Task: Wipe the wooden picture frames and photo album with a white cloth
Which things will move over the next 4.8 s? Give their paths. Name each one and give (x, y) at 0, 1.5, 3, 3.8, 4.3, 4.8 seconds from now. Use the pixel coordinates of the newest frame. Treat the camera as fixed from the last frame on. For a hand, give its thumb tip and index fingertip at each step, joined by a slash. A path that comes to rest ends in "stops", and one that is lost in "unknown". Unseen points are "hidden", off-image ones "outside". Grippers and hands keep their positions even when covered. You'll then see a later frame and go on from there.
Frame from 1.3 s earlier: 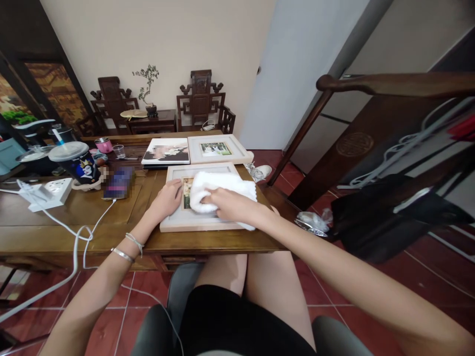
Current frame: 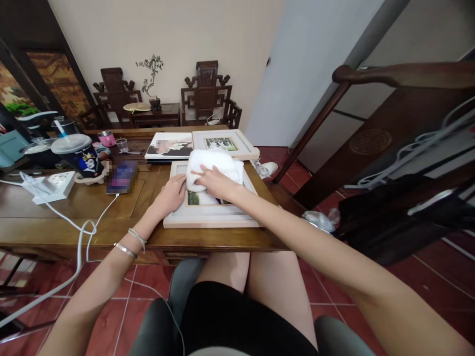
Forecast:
white cloth: (213, 170) (198, 169) (219, 210) (237, 206) (228, 204) (284, 206)
left hand: (184, 186)/(190, 178) (189, 180)/(188, 166) (186, 182)/(190, 180) stops
right hand: (212, 183)/(195, 187) (193, 185)/(176, 181) (220, 229)/(207, 236) (243, 224)/(229, 233) (231, 222)/(216, 230) (271, 222)/(265, 235)

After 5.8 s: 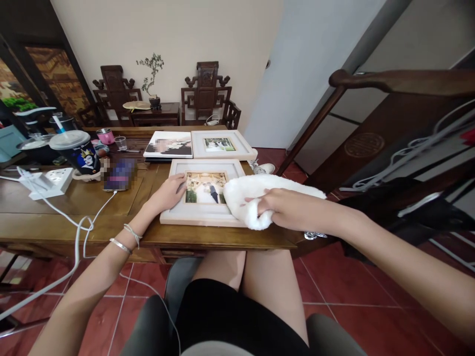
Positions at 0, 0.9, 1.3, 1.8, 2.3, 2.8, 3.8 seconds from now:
white cloth: (267, 198) (269, 220) (247, 171) (209, 160) (253, 165) (265, 198) (250, 171)
right hand: (278, 212)/(261, 225) (274, 235)/(246, 236) (242, 182)/(227, 179) (205, 175)/(197, 174) (250, 177)/(241, 181) (264, 207)/(245, 210) (239, 182)/(232, 183)

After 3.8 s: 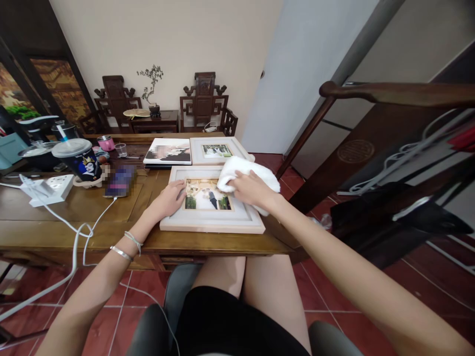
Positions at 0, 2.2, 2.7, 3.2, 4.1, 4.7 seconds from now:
white cloth: (248, 177) (240, 184) (236, 181) (236, 187) (230, 177) (224, 184)
right hand: (238, 189)/(231, 189) (237, 200)/(222, 201) (233, 197)/(216, 194) (237, 203)/(221, 205) (228, 194)/(215, 194) (221, 197)/(204, 191)

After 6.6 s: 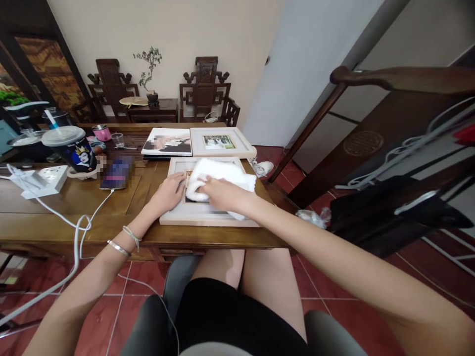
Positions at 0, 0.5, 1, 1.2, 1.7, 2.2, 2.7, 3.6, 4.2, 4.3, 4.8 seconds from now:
white cloth: (219, 182) (216, 183) (218, 181) (212, 164) (224, 199) (214, 164) (218, 202) (210, 193) (205, 181) (204, 197) (204, 211)
left hand: (184, 184)/(189, 179) (184, 184)/(189, 179) (184, 184)/(188, 179) (184, 184)/(189, 178) (183, 184)/(188, 177) (183, 183)/(188, 176) (182, 183)/(186, 177) (186, 178)/(185, 166) (184, 173)/(184, 163) (184, 174)/(186, 166) (181, 175)/(187, 174)
right hand: (214, 194)/(199, 196) (215, 196)/(201, 203) (220, 192)/(201, 195) (210, 179)/(192, 177) (230, 208)/(210, 220) (207, 178)/(194, 180) (217, 216)/(199, 220) (203, 209)/(189, 215) (194, 198)/(182, 199) (201, 216)/(189, 225) (190, 226)/(180, 229)

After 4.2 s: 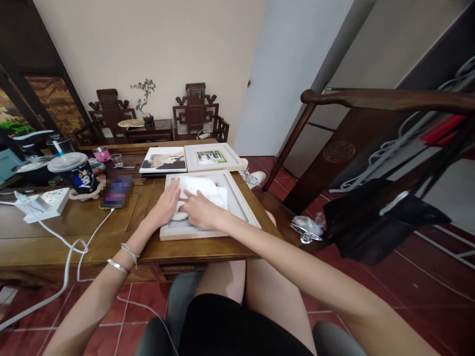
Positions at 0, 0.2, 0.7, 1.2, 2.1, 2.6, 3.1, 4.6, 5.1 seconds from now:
white cloth: (200, 196) (200, 211) (201, 225) (238, 217) (226, 213) (246, 211) (241, 180) (268, 229) (244, 182)
left hand: (180, 189)/(180, 180) (181, 190)/(183, 183) (178, 191)/(184, 190) (182, 196)/(188, 193) (181, 198)/(186, 194) stops
right hand: (192, 213)/(180, 214) (198, 229)/(188, 239) (188, 240)/(179, 243) (239, 235)/(227, 244) (232, 232)/(209, 239) (256, 231)/(239, 240) (243, 194)/(232, 199) (285, 257)/(254, 258) (243, 192)/(232, 197)

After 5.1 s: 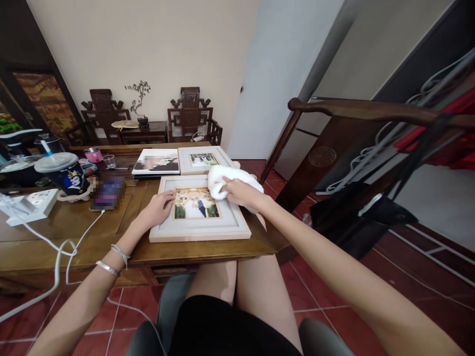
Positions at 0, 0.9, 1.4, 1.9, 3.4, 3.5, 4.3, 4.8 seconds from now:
white cloth: (235, 184) (231, 180) (202, 180) (234, 179) (181, 178) (181, 178) (189, 184) (194, 188)
left hand: (174, 201)/(179, 200) (175, 200)/(181, 200) (175, 200)/(181, 200) (175, 201)/(181, 201) (175, 201)/(181, 200) (174, 201)/(180, 201) (171, 192)/(169, 182) (174, 197)/(175, 188)
right hand: (233, 194)/(223, 198) (226, 192)/(217, 192) (196, 192)/(189, 193) (228, 187)/(222, 189) (169, 187)/(170, 187) (170, 188)/(170, 189) unknown

